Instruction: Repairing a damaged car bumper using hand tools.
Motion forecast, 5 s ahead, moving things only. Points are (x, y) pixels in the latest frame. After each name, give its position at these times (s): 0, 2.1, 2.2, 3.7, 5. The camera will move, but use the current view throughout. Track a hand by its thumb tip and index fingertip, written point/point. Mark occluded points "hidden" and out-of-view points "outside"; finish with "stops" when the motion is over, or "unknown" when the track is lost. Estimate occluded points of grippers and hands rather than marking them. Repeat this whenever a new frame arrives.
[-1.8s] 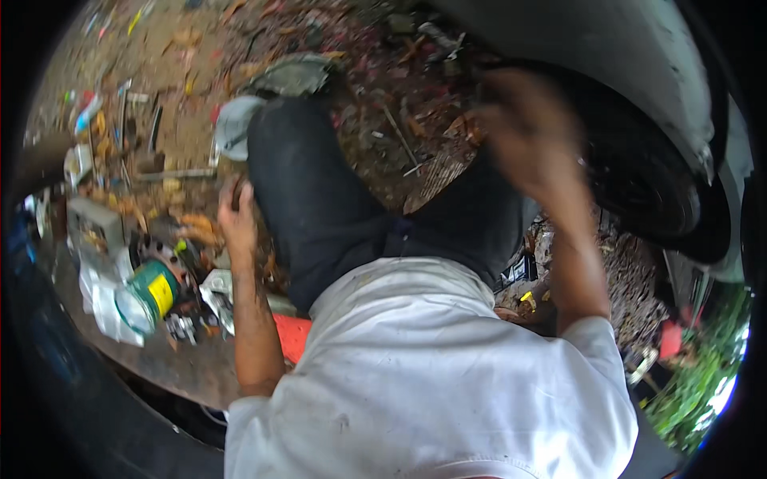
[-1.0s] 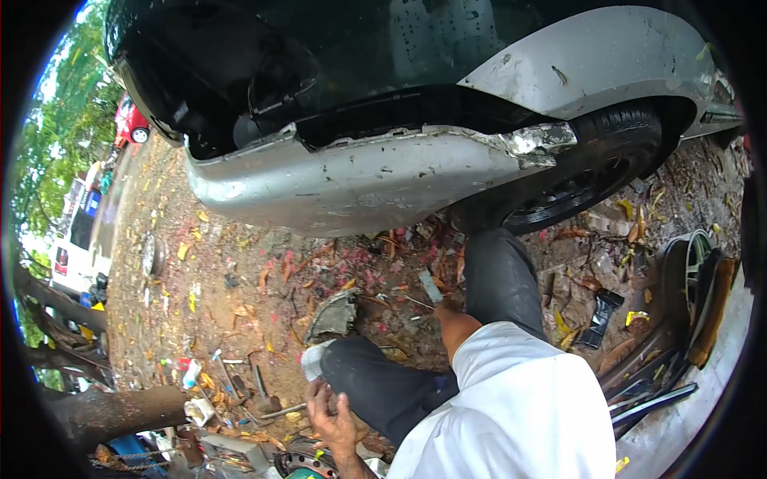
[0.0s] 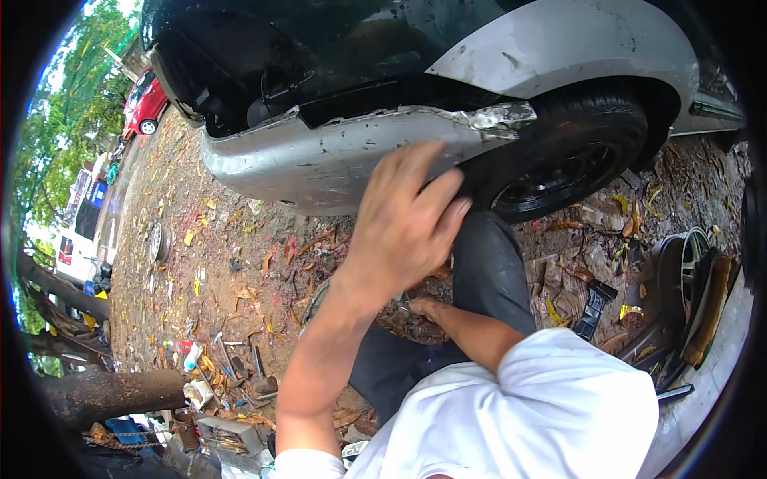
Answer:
silver car bumper: (336, 162) (341, 169) (341, 167) (345, 169) (358, 172)
long metal screwdriver: (407, 304) (546, 168) (544, 166) (408, 124) hidden
left hand: (458, 202)/(447, 176) (492, 173)/(469, 138) (493, 174)/(470, 139) (539, 183)/(489, 143) (289, 111)/(277, 95)
right hand: (394, 292)/(398, 293) (526, 155)/(546, 137) (534, 158)/(557, 136) (504, 131)/(483, 125) (451, 156)/(451, 165)

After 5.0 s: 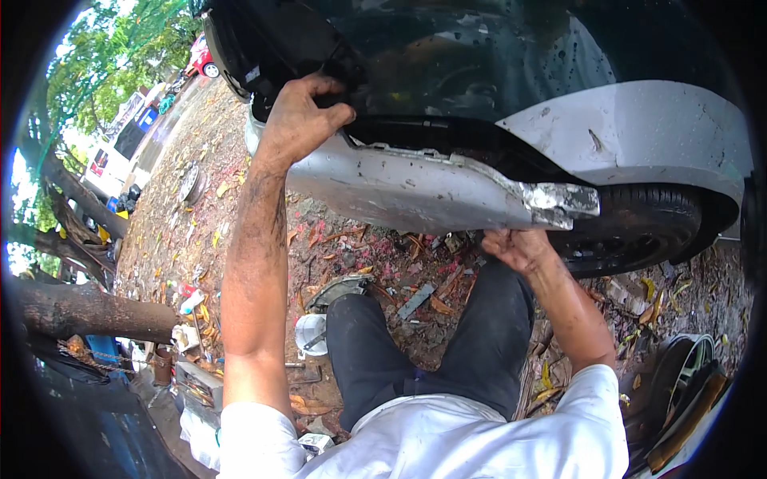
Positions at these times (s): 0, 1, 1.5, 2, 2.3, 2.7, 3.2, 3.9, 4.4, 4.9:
silver car bumper: (401, 192) (401, 197) (405, 193) (408, 178) (408, 178) (408, 178) (408, 178) (408, 178) (415, 194) (406, 198)
long metal screwdriver: hidden hidden hidden (552, 246) (537, 287) (501, 300) (503, 306) (549, 344) hidden hidden
black plastic bumper bracket: (354, 139) (365, 139) (267, 133) (213, 205) (225, 221) (262, 281) (319, 339) stops
left hand: (347, 112)/(339, 90) (317, 110)/(317, 106) (225, 145)/(212, 133) (205, 226)/(188, 229) (215, 240)/(199, 243) (249, 297)/(241, 289) (307, 343)/(295, 332) (377, 223)/(352, 190) (364, 158)/(342, 124) (351, 159)/(338, 136)
right hand: (500, 204)/(496, 213) (484, 235)/(480, 247) (500, 213)/(486, 219) (569, 268)/(558, 260) (561, 314)/(552, 308) (524, 312)/(522, 310) (524, 309)/(524, 307) (534, 348)/(539, 340) (588, 264)/(557, 226) (540, 186)/(505, 170)

